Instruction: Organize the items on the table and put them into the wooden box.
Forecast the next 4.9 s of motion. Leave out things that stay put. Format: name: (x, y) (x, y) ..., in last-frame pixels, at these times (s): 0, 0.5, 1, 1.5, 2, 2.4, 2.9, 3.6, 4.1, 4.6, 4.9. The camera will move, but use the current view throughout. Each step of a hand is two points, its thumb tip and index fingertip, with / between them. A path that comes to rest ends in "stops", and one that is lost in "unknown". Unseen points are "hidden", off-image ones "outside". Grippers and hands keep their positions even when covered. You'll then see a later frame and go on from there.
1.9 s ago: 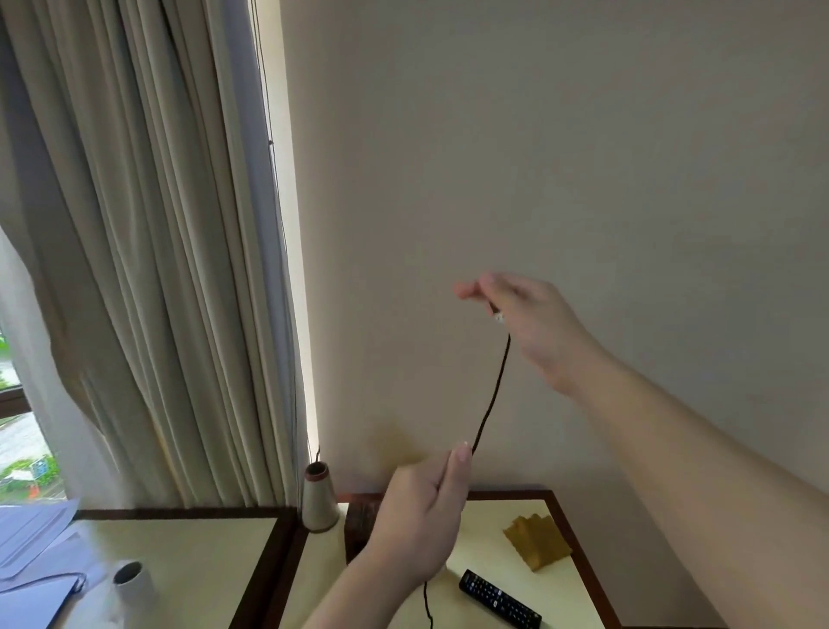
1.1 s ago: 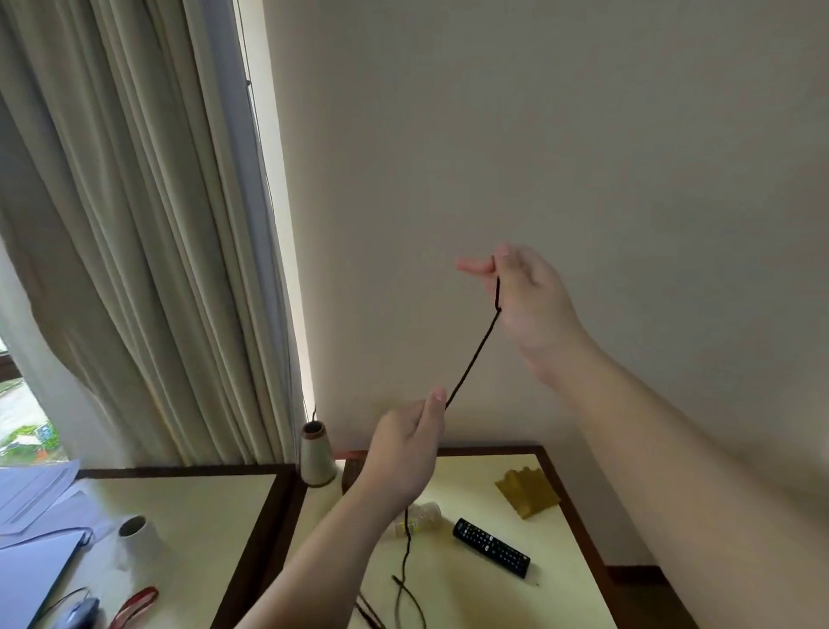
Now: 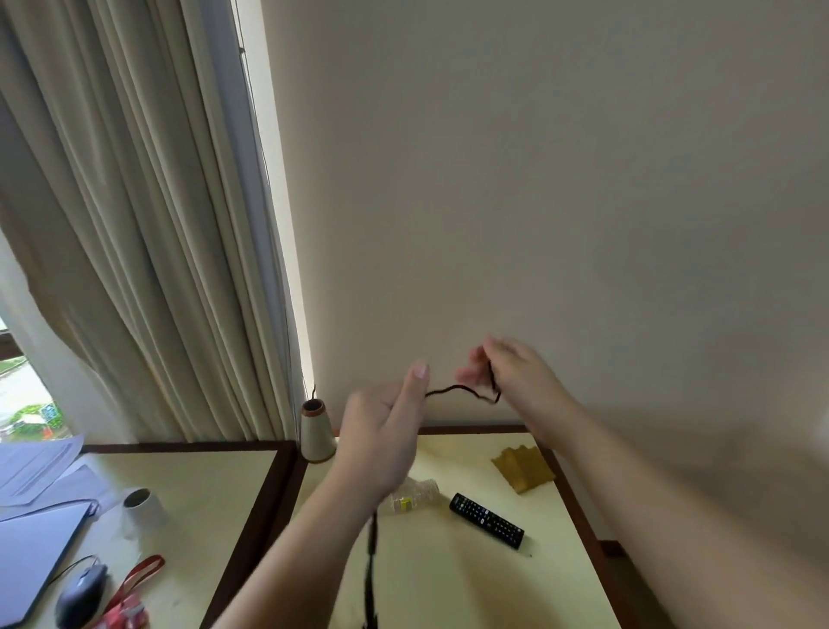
black multi-head charging cable: (471, 390) (421, 379) (431, 412) (408, 453) (442, 458) (453, 529) (453, 499) outside outside outside outside
left hand: (424, 364)/(395, 435) (407, 377)/(400, 422) (401, 378)/(399, 445) (389, 404)/(412, 479) (440, 469)/(450, 500) (407, 483)/(431, 503) (437, 492)/(453, 506) (323, 589)/(338, 628) outside outside outside
right hand: (490, 338)/(473, 365) (447, 349)/(420, 368) (439, 372)/(438, 408) (417, 401)/(419, 431) (453, 384)/(446, 406) (453, 483)/(437, 553) (448, 455)/(457, 494) (353, 619)/outside outside outside (463, 552)/(460, 552)

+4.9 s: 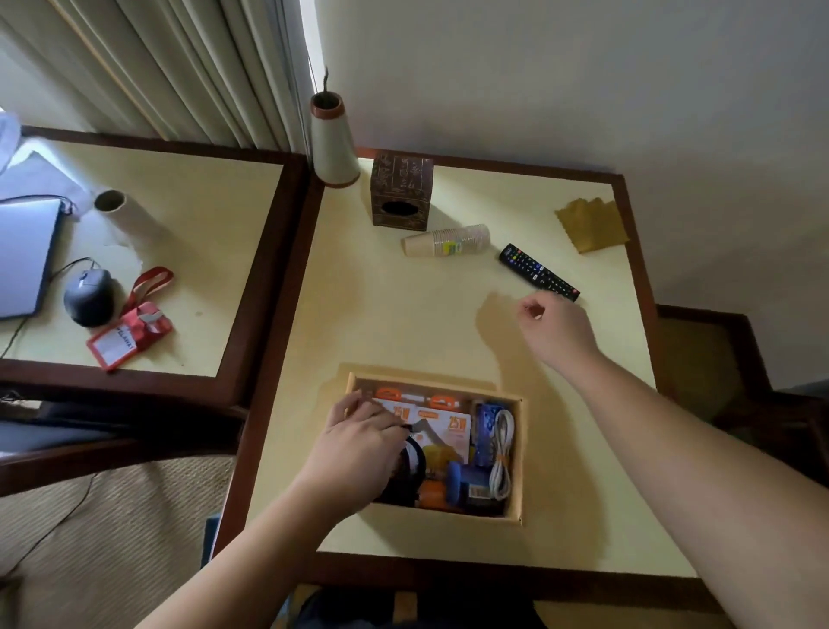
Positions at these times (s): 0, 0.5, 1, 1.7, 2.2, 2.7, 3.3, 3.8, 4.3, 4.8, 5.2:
black multi-head charging cable: (408, 468) (420, 466) (407, 446) (401, 456) (405, 463) (406, 460) (407, 460) (406, 462) (405, 460) (411, 458) (414, 461)
black remote control: (539, 274) (534, 276) (477, 349) (423, 397) (422, 398) (434, 400) (432, 399) (430, 399) (419, 397) stops
left hand: (396, 455)/(406, 438) (418, 453)/(420, 435) (427, 461)/(419, 433) (424, 471)/(416, 430) (427, 470)/(418, 428) (429, 472)/(422, 420) (430, 472)/(421, 420) (431, 471)/(416, 415) stops
right hand: (523, 311)/(517, 309) (538, 299)/(548, 285) (489, 370)/(485, 351) (450, 420)/(445, 399) (463, 433)/(447, 401) (478, 440)/(470, 386) (484, 450)/(474, 391) (479, 423)/(476, 415) (467, 410)/(466, 391) (475, 432)/(463, 394) (433, 432)/(433, 393)

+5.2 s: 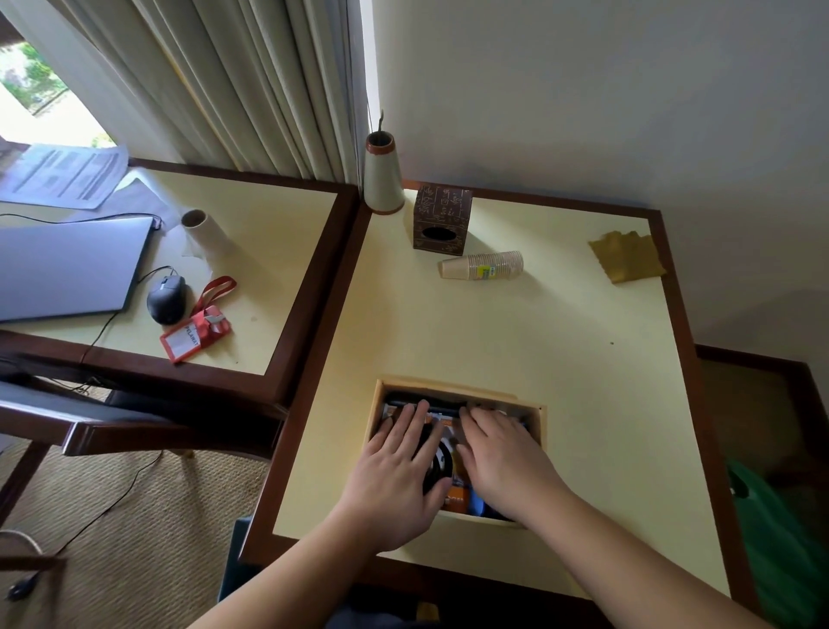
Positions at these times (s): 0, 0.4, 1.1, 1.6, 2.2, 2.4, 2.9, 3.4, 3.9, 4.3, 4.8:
black multi-head charging cable: (439, 460) (440, 461) (431, 450) (428, 449) (437, 474) (439, 476) (432, 472) (432, 472) (432, 472) (429, 460) (521, 340)
black remote control: (447, 405) (450, 405) (435, 400) (435, 400) (435, 400) (435, 400) (435, 400) (435, 400) (435, 400) (445, 392) (515, 285)
stack of paper cups: (481, 267) (481, 267) (472, 267) (479, 287) (455, 424) (440, 428) (433, 426) (449, 425) (445, 426) (448, 418) (541, 305)
light wooden box: (457, 451) (457, 451) (457, 451) (457, 451) (457, 451) (457, 451) (457, 451) (457, 451) (457, 451) (463, 445) (554, 326)
left hand: (453, 474)/(441, 415) (457, 480)/(445, 409) (435, 463)/(426, 435) (437, 463)/(422, 420) (433, 477)/(428, 467) (431, 478)/(426, 471) (419, 464)/(405, 473) (416, 433)/(419, 413) (406, 422)/(368, 389) (387, 404)/(394, 410) (482, 299)/(473, 297)
right hand: (459, 439)/(461, 403) (457, 425)/(463, 424) (498, 295)/(483, 251) (494, 307)/(496, 286) (479, 442)/(460, 397) (460, 447)/(441, 406) (464, 441)/(450, 408) (478, 434)/(464, 402) (528, 429)/(538, 407) (536, 424)/(527, 423) (629, 305)/(615, 319)

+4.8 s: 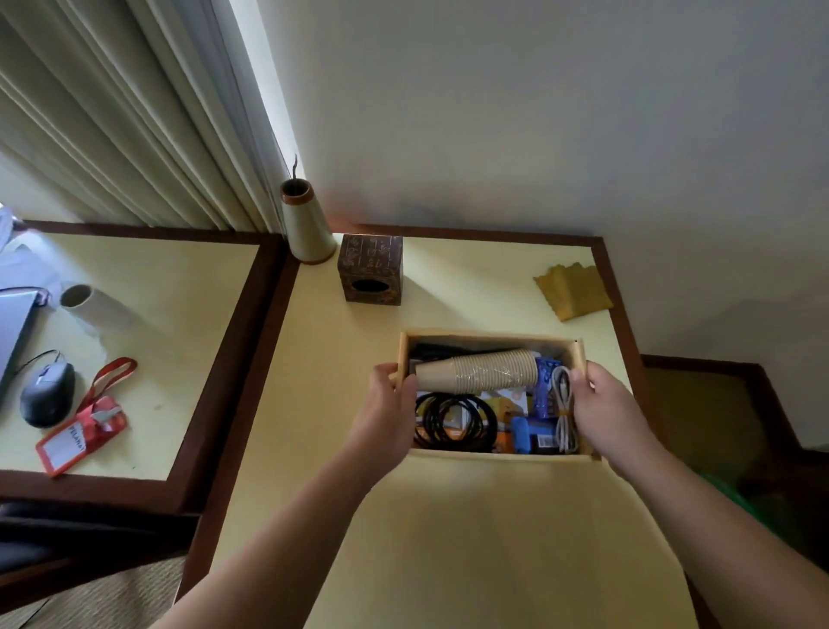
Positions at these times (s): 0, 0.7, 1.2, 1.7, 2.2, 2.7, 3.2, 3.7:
black multi-head charging cable: (455, 421) (460, 250) (452, 247) stops
stack of paper cups: (477, 372) (471, 222) (462, 221) stops
light wooden box: (494, 396) (481, 243) (474, 230) (472, 239) stops
dark brown tissue box: (370, 268) (370, 268) (370, 268) (371, 266) (356, 310) (361, 323) (358, 274) (360, 241)
left hand: (408, 374)/(402, 369) (444, 250)/(417, 227) (451, 235)/(430, 209) (362, 260)/(326, 257) (324, 272)/(321, 289) (324, 313)/(323, 307) (347, 324)/(341, 271) (351, 279)/(343, 234)
right hand: (571, 366)/(559, 380) (543, 211)/(534, 229) (536, 224)/(539, 224) (393, 287)/(407, 264) (381, 282)/(380, 286) (385, 316)/(379, 298) (380, 307)/(365, 270) (410, 245)/(415, 243)

